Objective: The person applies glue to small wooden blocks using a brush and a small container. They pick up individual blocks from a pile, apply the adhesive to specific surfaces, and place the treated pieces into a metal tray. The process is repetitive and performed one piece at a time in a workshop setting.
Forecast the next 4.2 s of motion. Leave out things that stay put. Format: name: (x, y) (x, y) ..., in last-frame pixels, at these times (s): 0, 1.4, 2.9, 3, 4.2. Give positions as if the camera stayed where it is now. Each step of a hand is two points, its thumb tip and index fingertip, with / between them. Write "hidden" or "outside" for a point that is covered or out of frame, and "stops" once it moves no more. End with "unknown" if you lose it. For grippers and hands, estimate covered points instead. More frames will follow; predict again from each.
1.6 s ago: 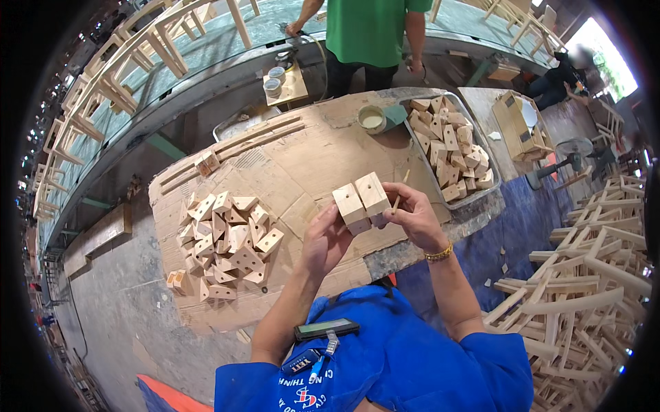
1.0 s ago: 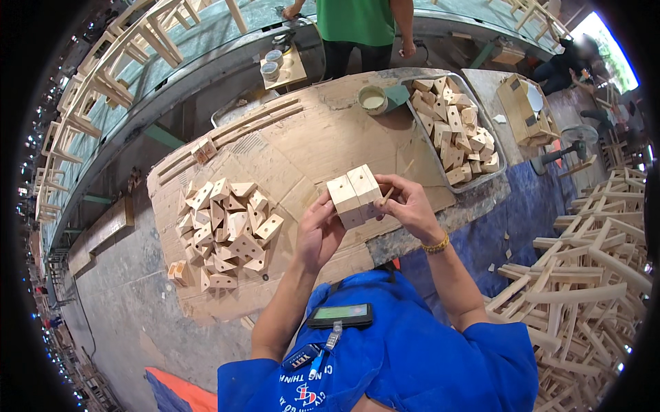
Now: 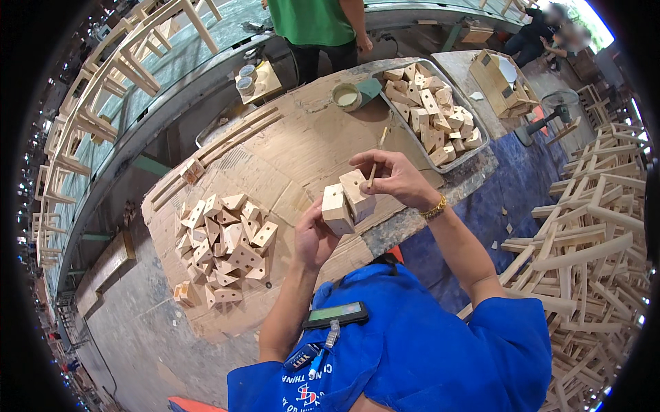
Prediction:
pair of drilled wooden blocks: (348, 203) (346, 210) (331, 211) (331, 210) (343, 197)
thin wooden glue brush: (376, 160) (376, 193) hidden hidden (419, 180)
green glue cup: (355, 95) (355, 95) (396, 172) (397, 171) (404, 165)
left hand: (322, 205)/(337, 186) (340, 236)/(343, 201) (336, 224)/(331, 201) (337, 225)/(332, 201) (341, 206)/(348, 189)
right hand: (363, 190)/(353, 165) (346, 230)/(355, 191) (417, 160)/(410, 155) (419, 160)/(412, 154) (428, 183)/(433, 181)

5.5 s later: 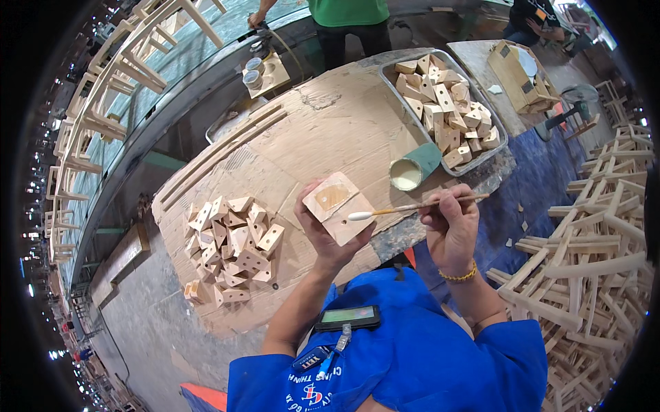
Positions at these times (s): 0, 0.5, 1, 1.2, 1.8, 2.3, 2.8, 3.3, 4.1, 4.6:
pair of drilled wooden blocks: (338, 208) (335, 209) (352, 205) (350, 206) (351, 219) (348, 218) (344, 219) (326, 220) (336, 216) (322, 191)
thin wooden glue brush: (418, 206) (407, 224) (412, 217) (410, 225) (416, 215) (417, 213) (415, 218) hidden hidden (401, 218)
left hand: (375, 222)/(315, 185) (368, 219)/(300, 189) (338, 249)/(346, 199) (335, 254)/(342, 203) (333, 258)/(346, 187) (325, 250)/(345, 185) (322, 246)/(341, 184) (311, 236)/(326, 198) (338, 238)/(330, 203) (330, 214)/(315, 187)
right hand: (447, 195)/(448, 193) (439, 215)/(438, 214) (445, 215)/(445, 212) (446, 217)/(445, 215) (446, 219)/(454, 214) (440, 229)/(452, 232) (438, 233)/(447, 238) (413, 224)/(408, 207) (341, 237)/(358, 181) (327, 206)/(325, 153)

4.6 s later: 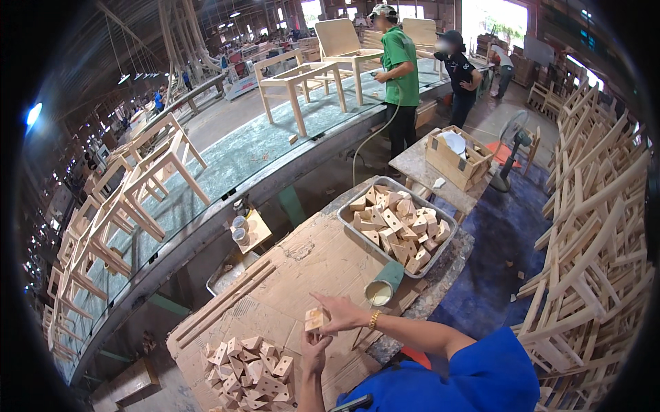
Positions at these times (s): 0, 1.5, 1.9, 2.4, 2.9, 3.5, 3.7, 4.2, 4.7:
pair of drilled wooden blocks: (317, 320) (336, 310) stops
left hand: (328, 337)/(312, 319) (270, 330)/(287, 306) (305, 339)/(312, 311) (353, 342)/(344, 318) (285, 339)/(279, 330) (297, 351)/(291, 342) stops
right hand: (324, 331)/(313, 292) (293, 365)/(276, 343) (302, 309)/(287, 288) (321, 339)/(305, 335) (348, 341)/(329, 343) (352, 336)/(337, 338) (353, 334)/(339, 335) stops

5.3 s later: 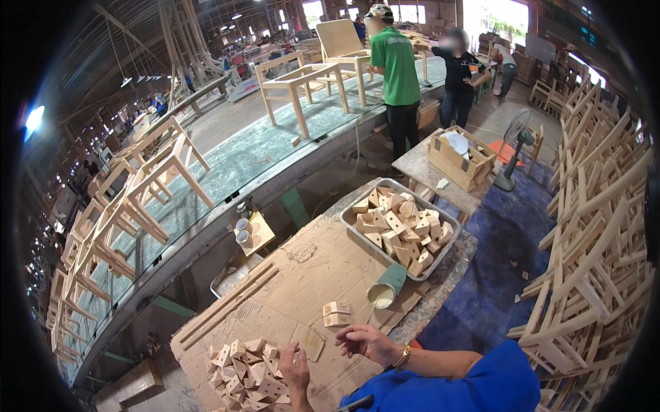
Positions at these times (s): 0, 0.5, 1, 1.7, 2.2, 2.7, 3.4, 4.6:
left hand: (302, 353)/(296, 344) (303, 353)/(298, 344) (305, 353)/(300, 345) (302, 339)/(302, 320) (363, 338)/(347, 316) (326, 347)/(316, 321) (374, 345)/(374, 328) (352, 356)/(347, 340)
right hand: (350, 334)/(338, 335) (349, 334)/(337, 334) (351, 333)/(341, 334) (318, 366)/(303, 344) (345, 306)/(331, 296) (339, 353)/(324, 343) (356, 367)/(336, 346) (333, 376)/(314, 361)

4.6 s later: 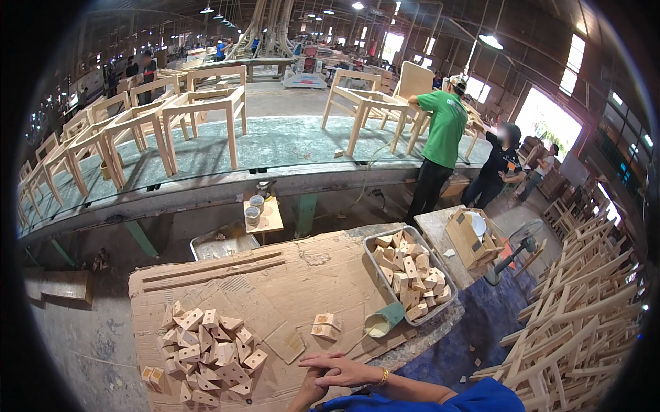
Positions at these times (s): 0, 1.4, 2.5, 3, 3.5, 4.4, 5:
left hand: (338, 370)/(339, 354) (319, 359)/(309, 337) (298, 362)/(290, 346) (300, 361)/(293, 346) (301, 361)/(293, 345) (305, 361)/(297, 346) (306, 361)/(298, 346)
right hand: (317, 383)/(300, 364) (556, 358)/(540, 312) outside/(582, 375) (542, 398)/(586, 335) (365, 361)/(344, 325) (333, 370)/(318, 344) (331, 371)/(316, 346)

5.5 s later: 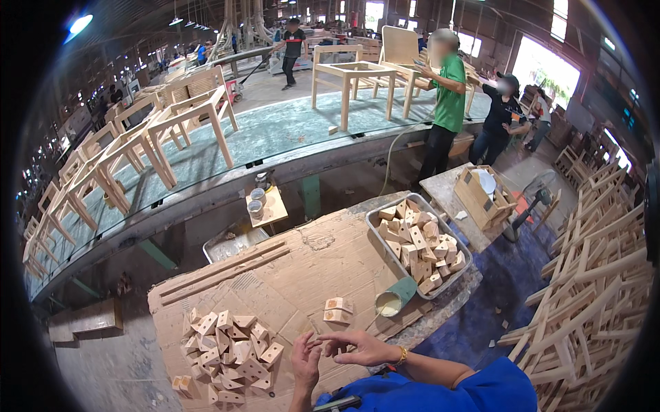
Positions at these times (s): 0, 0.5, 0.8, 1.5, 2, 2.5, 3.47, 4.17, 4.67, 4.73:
left hand: (318, 348)/(310, 333) (317, 349)/(310, 334) (316, 349)/(309, 334) (317, 348)/(312, 335) (324, 351)/(326, 346) (325, 361)/(329, 354) (343, 367)/(343, 359) (352, 366)/(353, 359) (285, 382)/(287, 377) (278, 383)/(278, 379)
right hand: (336, 359)/(319, 338) (336, 361)/(319, 339) (335, 362)/(318, 340) (332, 371)/(314, 351) (329, 363)/(317, 348) (328, 363)/(321, 348) (357, 346)/(352, 339) (436, 334)/(433, 333) (431, 347)/(428, 346) (430, 348)/(427, 348)

